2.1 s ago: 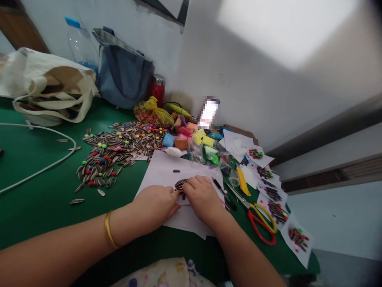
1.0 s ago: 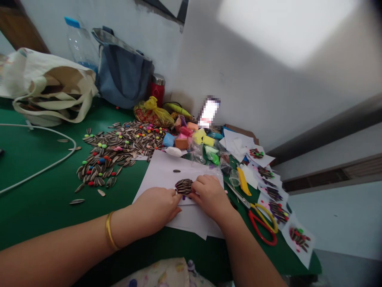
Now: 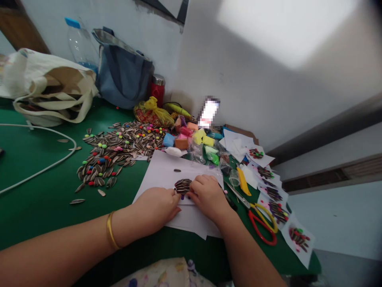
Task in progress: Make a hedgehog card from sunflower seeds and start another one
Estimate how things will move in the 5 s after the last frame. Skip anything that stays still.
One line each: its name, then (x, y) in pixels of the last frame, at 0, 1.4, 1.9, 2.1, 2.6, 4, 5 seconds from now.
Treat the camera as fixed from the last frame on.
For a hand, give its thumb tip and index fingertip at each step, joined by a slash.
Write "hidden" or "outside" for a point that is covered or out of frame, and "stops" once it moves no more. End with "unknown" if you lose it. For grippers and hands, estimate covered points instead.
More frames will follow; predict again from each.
left hand: (177, 208)/(176, 203) (184, 188)/(190, 190) (180, 173)/(193, 189) (181, 175)/(193, 189) (180, 207)/(180, 208) (178, 213)/(174, 214) (178, 214)/(174, 215)
right hand: (189, 193)/(193, 192) (190, 191)/(194, 193) (182, 196)/(177, 192) (184, 196)/(181, 196) (200, 193)/(200, 196) (199, 190)/(199, 193) (196, 189)/(195, 192)

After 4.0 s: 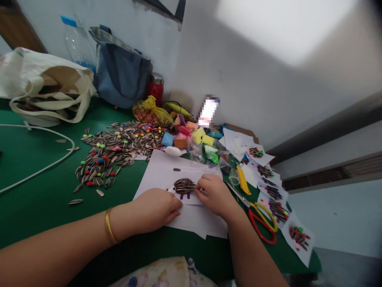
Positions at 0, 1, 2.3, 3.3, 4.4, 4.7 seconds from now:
single sunflower seed: (177, 170) (177, 170) (177, 169) hidden (153, 164) (153, 164)
small clear plastic bag: hidden hidden hidden hidden (192, 171) (185, 182)
purple clay lump: hidden hidden hidden hidden (193, 170) (184, 178)
left hand: (177, 213)/(174, 213) (177, 213)/(173, 215) (167, 175)/(178, 168) (168, 175)/(170, 171) (178, 176)/(179, 169) (178, 177)/(176, 175)
right hand: (198, 189)/(198, 193) (195, 189)/(195, 192) (206, 181)/(199, 181) (203, 181)/(198, 178) (206, 178)/(203, 180) (191, 187)/(190, 175)

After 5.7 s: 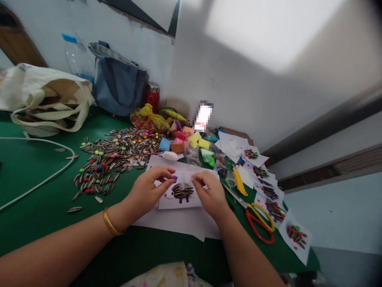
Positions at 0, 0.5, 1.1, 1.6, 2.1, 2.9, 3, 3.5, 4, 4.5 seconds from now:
small clear plastic bag: (188, 178) (208, 159) hidden hidden hidden hidden hidden hidden hidden hidden
purple clay lump: (174, 178) (172, 179) (181, 191) (180, 192) (180, 192) (176, 183) (175, 180) (170, 174) (164, 170) (163, 171)
tiny purple clay piece: hidden hidden hidden hidden hidden (192, 184) (187, 187) (170, 200) (158, 198) (157, 201)
left hand: (174, 180)/(172, 180) (174, 174)/(175, 181) (183, 187)/(182, 193) (183, 190)/(180, 197) (183, 191)/(181, 196) (179, 184)/(179, 185) (177, 181)/(180, 178) (169, 175)/(172, 174) (165, 171)/(167, 170) (164, 171)/(167, 170)
right hand: (196, 180)/(192, 179) (211, 175)/(208, 162) (181, 194)/(179, 190) (182, 193)/(180, 191) (182, 193)/(178, 189) (192, 186)/(191, 187) (190, 188)/(186, 185) (172, 202)/(166, 201) (163, 211)/(155, 202) (166, 212)/(156, 198)

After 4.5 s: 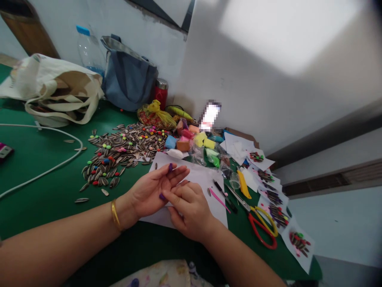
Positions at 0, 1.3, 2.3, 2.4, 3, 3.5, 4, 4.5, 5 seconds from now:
purple clay lump: (170, 167) (168, 166) (171, 167) (171, 166) hidden hidden hidden hidden (183, 186)
tiny purple clay piece: (162, 197) hidden (180, 190) (195, 179) (188, 184) hidden hidden hidden (186, 185)
left hand: (170, 167)/(174, 167) (169, 167)/(171, 166) (171, 167)/(175, 167) (171, 166)/(176, 165) (173, 196)/(177, 194) (173, 199)/(176, 197) (172, 199)/(174, 197) (172, 198)/(173, 197) (182, 188)/(182, 188)
right hand: (171, 209)/(162, 194) (158, 222)/(159, 193) (184, 192)/(181, 190) (196, 183)/(193, 180) (190, 184)/(188, 183) (188, 185)/(185, 184) (187, 186)/(184, 185) (187, 187)/(186, 187) (190, 186)/(186, 183)

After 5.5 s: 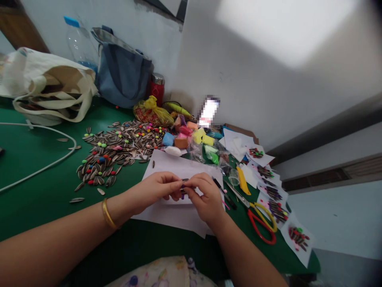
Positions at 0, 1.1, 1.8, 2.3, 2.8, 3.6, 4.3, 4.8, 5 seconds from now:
purple clay lump: (183, 187) (177, 173) (168, 165) stops
tiny purple clay piece: hidden (182, 187) hidden hidden hidden (154, 188) hidden hidden hidden
left hand: (184, 185)/(182, 190) (176, 173)/(180, 170) (167, 164)/(170, 163) (168, 166)/(171, 163) (167, 165)/(170, 163) stops
right hand: (186, 187)/(183, 185) (186, 191)/(182, 189) (153, 221)/(153, 190) (155, 224)/(155, 192) (150, 232)/(149, 197) (153, 226)/(154, 193) (154, 226)/(153, 195) (152, 232)/(149, 200) (151, 233)/(148, 201)

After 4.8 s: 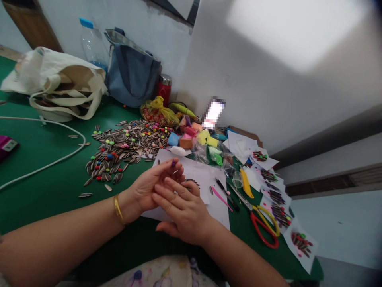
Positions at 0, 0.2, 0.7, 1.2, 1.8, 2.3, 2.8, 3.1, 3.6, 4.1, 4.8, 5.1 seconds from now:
purple clay lump: (174, 163) (172, 162) (171, 161) (179, 170) (172, 160) (172, 161) (172, 160) (173, 161) stops
tiny purple clay piece: hidden hidden (158, 192) (181, 189) (200, 186) (200, 186) (199, 188) (199, 187) (198, 186) (200, 184) (196, 188) (197, 187)
left hand: (174, 162)/(175, 161) (173, 162)/(174, 160) (173, 162)/(175, 160) (178, 170)/(181, 167) (171, 160)/(174, 157) (172, 160)/(175, 157) (172, 161)/(175, 158) (173, 161)/(175, 158) stops
right hand: (158, 228)/(155, 197) (157, 229)/(154, 199) (161, 220)/(156, 196) (173, 201)/(166, 198) (202, 185)/(199, 184) (201, 187)/(197, 186) (200, 187)/(197, 185) (200, 187)/(196, 185) (200, 185)/(195, 184) (201, 184)/(197, 181) (198, 187)/(195, 186) (198, 188)/(195, 187)

